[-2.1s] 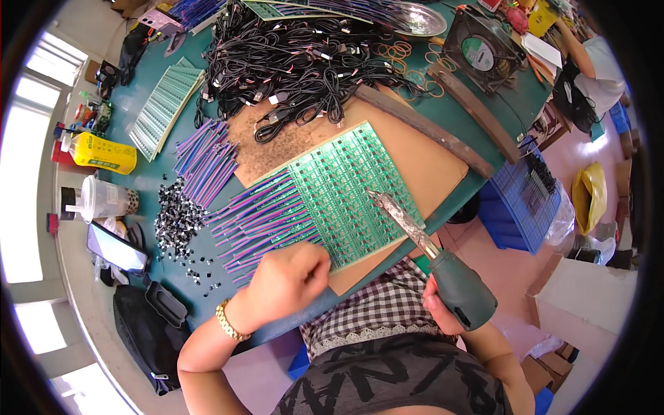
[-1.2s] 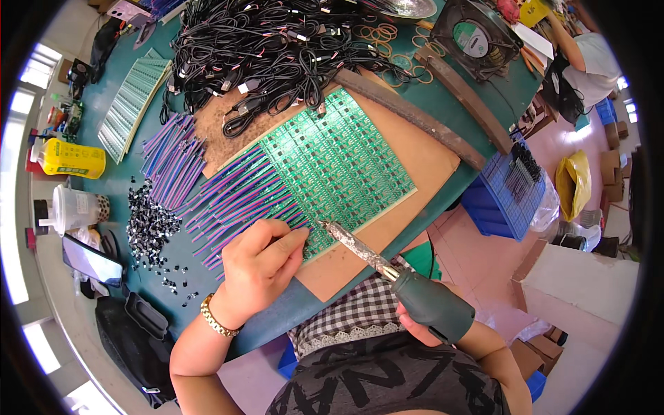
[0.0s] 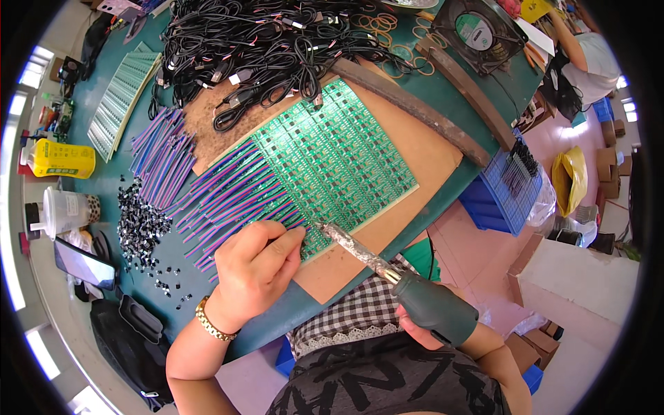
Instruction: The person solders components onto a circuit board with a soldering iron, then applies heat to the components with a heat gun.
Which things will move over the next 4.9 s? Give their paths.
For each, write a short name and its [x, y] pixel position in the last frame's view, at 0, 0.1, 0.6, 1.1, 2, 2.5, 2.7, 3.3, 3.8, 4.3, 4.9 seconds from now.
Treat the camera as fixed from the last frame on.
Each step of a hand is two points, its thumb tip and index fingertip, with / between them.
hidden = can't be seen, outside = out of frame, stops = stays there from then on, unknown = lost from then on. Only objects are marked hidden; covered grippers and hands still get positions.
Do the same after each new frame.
soldering iron with dark green handle: [399, 280] [403, 279] [395, 284] [397, 286] [418, 271] [419, 263] [422, 260] [421, 258] [413, 265] [406, 279] [399, 284]
purple and blue ribbon wire: [301, 224] [300, 223] [301, 225] [302, 226] [268, 261] [268, 261] [268, 261] [268, 261] hidden hidden hidden
purple and blue ribbon wire: hidden hidden hidden hidden hidden hidden hidden [172, 173] [268, 220] [306, 240] [306, 239]
left hand: [292, 246]/[299, 231] [291, 246]/[298, 232] [292, 245]/[299, 233] [292, 245]/[299, 233] [284, 244]/[292, 236] [176, 177]/[175, 172] [186, 181]/[183, 177] [165, 181]/[163, 182] [256, 232]/[253, 230] [301, 247]/[298, 246] [297, 244]/[296, 245]
right hand: [397, 324]/[397, 302] [399, 329]/[394, 306] [398, 333]/[395, 307] [398, 328]/[398, 305] [407, 309]/[410, 304] [409, 306]/[413, 299] [410, 305]/[414, 300] [410, 305]/[408, 285] [406, 302]/[407, 296] [406, 311]/[404, 301] [404, 315]/[403, 309]

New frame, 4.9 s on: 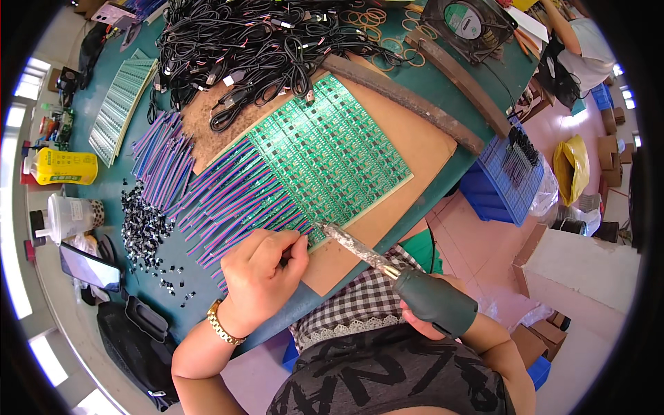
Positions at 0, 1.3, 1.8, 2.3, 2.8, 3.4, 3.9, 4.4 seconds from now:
soldering iron with dark green handle: [400, 276] [405, 278] [411, 282] [406, 280] [407, 280] [425, 272] [401, 271] [420, 270]
purple and blue ribbon wire: [305, 232] [306, 232] [306, 231] [305, 233] [305, 233] [305, 238] [291, 247] [290, 248]
right hand: [406, 307]/[405, 301] [411, 310]/[409, 305] [412, 310]/[410, 302] [406, 322]/[411, 293] [414, 306]/[411, 296] [420, 304]/[418, 299] [403, 315]/[402, 296] [414, 306]/[414, 299]

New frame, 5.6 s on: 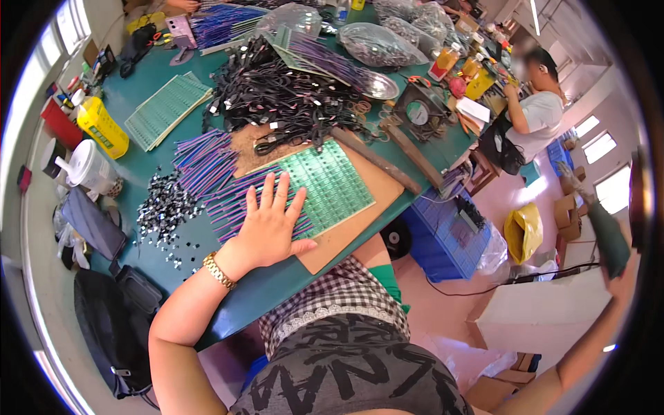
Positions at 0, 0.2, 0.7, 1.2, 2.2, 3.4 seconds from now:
soldering iron with dark green handle: [596, 210] [490, 229] [368, 214] [362, 231] [378, 278] [379, 286]
purple and blue ribbon wire: hidden hidden hidden [209, 167] [308, 242] [308, 239]
left hand: [314, 245]/[299, 190] [314, 246]/[298, 191] [222, 183]/[218, 181] [211, 174]/[210, 170] [300, 246]/[300, 241] [300, 243]/[301, 241]
right hand: [599, 254]/[604, 229] [495, 237]/[495, 244] [374, 248]/[367, 227] [363, 258]/[361, 248] [383, 309]/[380, 296] [389, 306]/[386, 297]

